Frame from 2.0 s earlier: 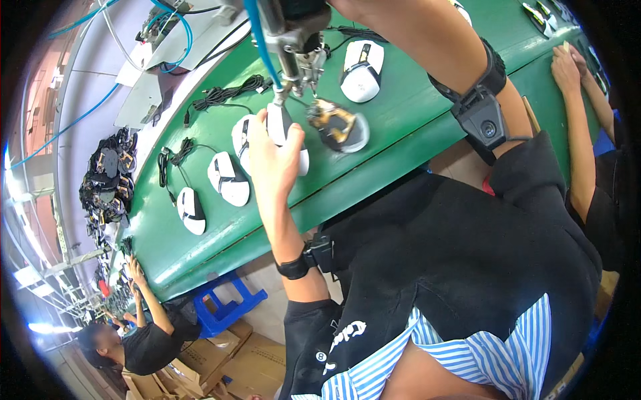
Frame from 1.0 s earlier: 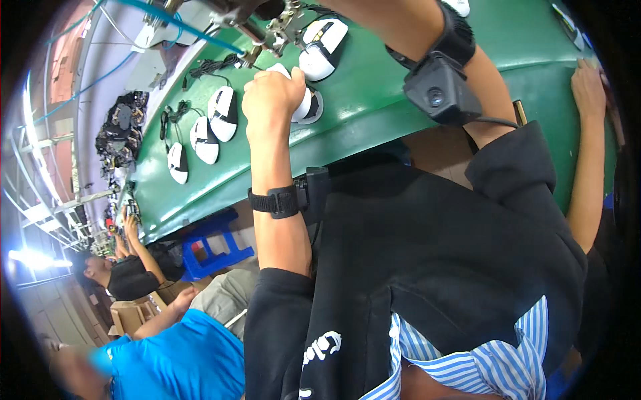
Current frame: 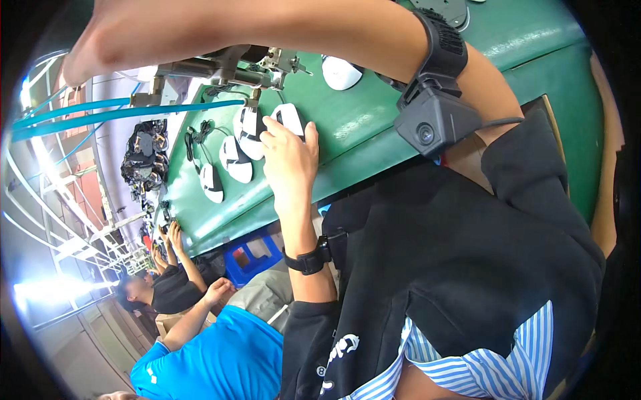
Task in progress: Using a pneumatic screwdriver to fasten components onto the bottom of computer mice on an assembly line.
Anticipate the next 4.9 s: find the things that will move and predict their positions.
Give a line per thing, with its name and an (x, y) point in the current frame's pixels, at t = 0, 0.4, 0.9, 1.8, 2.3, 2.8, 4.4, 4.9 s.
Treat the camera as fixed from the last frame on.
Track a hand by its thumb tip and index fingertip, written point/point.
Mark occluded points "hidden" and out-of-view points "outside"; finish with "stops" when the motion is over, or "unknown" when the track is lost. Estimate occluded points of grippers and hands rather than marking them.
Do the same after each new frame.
pneumatic screwdriver with blue air hoses: (215, 68) (206, 68) (197, 96) (190, 130) (196, 140) (199, 137) (245, 209) (402, 195)
white wired mouse with gray base: (287, 122) (289, 128) (272, 149) (273, 156) (265, 162) (267, 167) (264, 184) (265, 189)
left hand: (314, 126)/(267, 119) (302, 143)/(266, 120) (241, 154)/(282, 114) (252, 149)/(276, 126) (245, 156)/(274, 131) (247, 161)/(277, 139) (243, 172)/(271, 159) (243, 182)/(273, 159)
right hand: (94, 42)/(129, 36) (111, 63)/(136, 67) unknown

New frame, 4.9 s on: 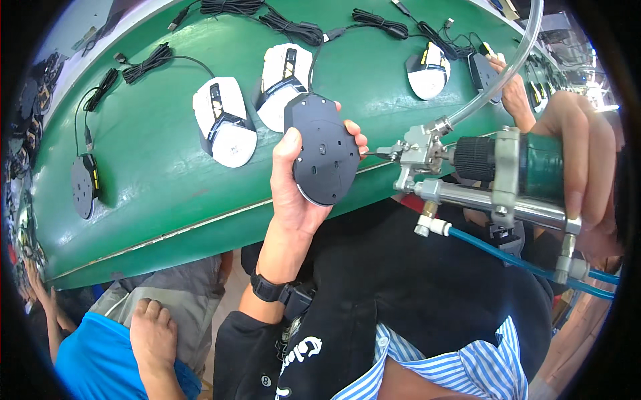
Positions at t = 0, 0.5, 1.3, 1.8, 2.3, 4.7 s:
pneumatic screwdriver with blue air hoses: (501, 168) (468, 173) (474, 234) (488, 226) (501, 218) (532, 232)
white wired mouse with gray base: (322, 150) (296, 154) (252, 183) (264, 180) (256, 211) (478, 172)
white wired mouse with gray base: (225, 121) (225, 121) (225, 121) (225, 121) (225, 121) (195, 130)
left hand: (286, 129)/(332, 109) (280, 128)/(334, 109) (271, 130)/(326, 111) (276, 128)/(329, 110) (265, 138)/(316, 115) (204, 149)/(190, 104)
right hand: (543, 126)/(548, 108) (543, 242)/(563, 242) (558, 301)/(566, 298) unknown

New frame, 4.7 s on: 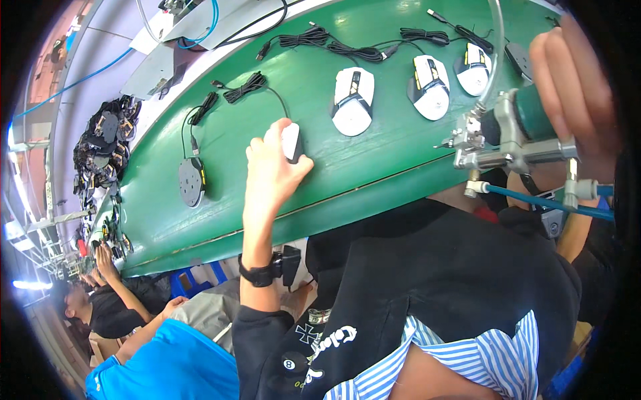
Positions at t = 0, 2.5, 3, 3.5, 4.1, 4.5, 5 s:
pneumatic screwdriver with blue air hoses: (511, 125) hidden (244, 151) (267, 152) (415, 156) (363, 148) (385, 164)
white wired mouse with gray base: (289, 142) (285, 172) (265, 175) (260, 179) (252, 180) (243, 183) (247, 183)
left hand: (298, 157)/(284, 121) (264, 148)/(290, 125) (255, 148)/(277, 128) (259, 150)/(277, 130) (243, 160)/(267, 134) (244, 156)/(265, 136) (252, 158)/(274, 136)

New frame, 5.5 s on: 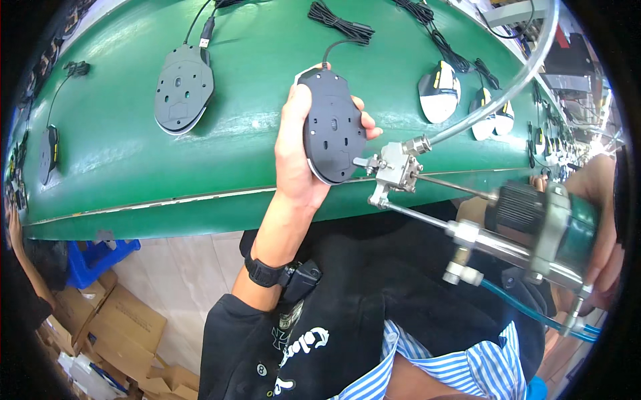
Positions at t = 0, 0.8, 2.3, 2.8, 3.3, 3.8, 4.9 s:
pneumatic screwdriver with blue air hoses: (543, 225) (465, 218) (599, 172) (586, 180) (595, 174) (559, 96) (533, 54)
white wired mouse with gray base: (332, 125) (324, 127) (316, 24) (285, 34) stops
white wired mouse with gray base: (439, 93) (439, 93) (439, 93) (445, 82) (376, 119) (342, 131) (324, 128)
left hand: (295, 87)/(333, 72) (285, 86)/(327, 69) (340, 42)/(324, 1) (446, 104)/(445, 50) (379, 90)/(387, 69) (319, 80)/(362, 83) (297, 74)/(348, 70)
right hand: (599, 266)/(601, 269) (547, 283)/(570, 283) unknown

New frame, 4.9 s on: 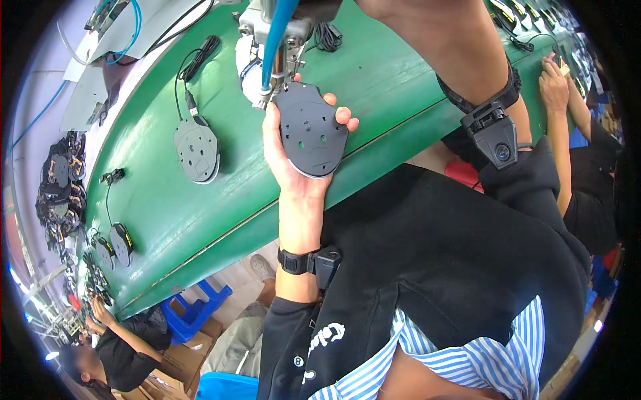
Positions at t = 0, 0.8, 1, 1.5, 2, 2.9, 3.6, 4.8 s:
pneumatic screwdriver with blue air hoses: (280, 25) (252, 76) (266, 82) (238, 120) (268, 130) (342, 158) (361, 185) (576, 196)
white wired mouse with gray base: (311, 129) (298, 139) (309, 140) (302, 145) (287, 143) (276, 145) (269, 151) (372, 98)
left hand: (268, 104)/(304, 75) (262, 113)/(288, 80) (257, 110)/(303, 87) (247, 115)/(297, 89) (242, 115)/(273, 88) (235, 123)/(263, 98) (232, 125)/(260, 98) (184, 112)/(152, 129)

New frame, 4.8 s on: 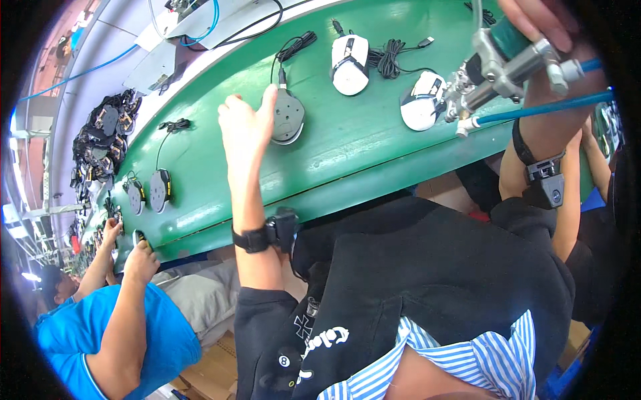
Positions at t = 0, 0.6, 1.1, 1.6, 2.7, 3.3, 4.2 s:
pneumatic screwdriver with blue air hoses: (501, 60) (264, 61) (265, 84) (344, 63) (263, 93) (267, 117) (372, 180)
white wired mouse with gray base: (284, 117) (318, 150) (318, 151) (316, 153) (309, 157) (289, 158) (270, 165)
left hand: (273, 91)/(236, 100) (321, 136)/(326, 128) (326, 137)/(326, 126) (324, 134)/(324, 124) (321, 138)/(317, 125) (272, 135)/(289, 127) (253, 147)/(267, 134)

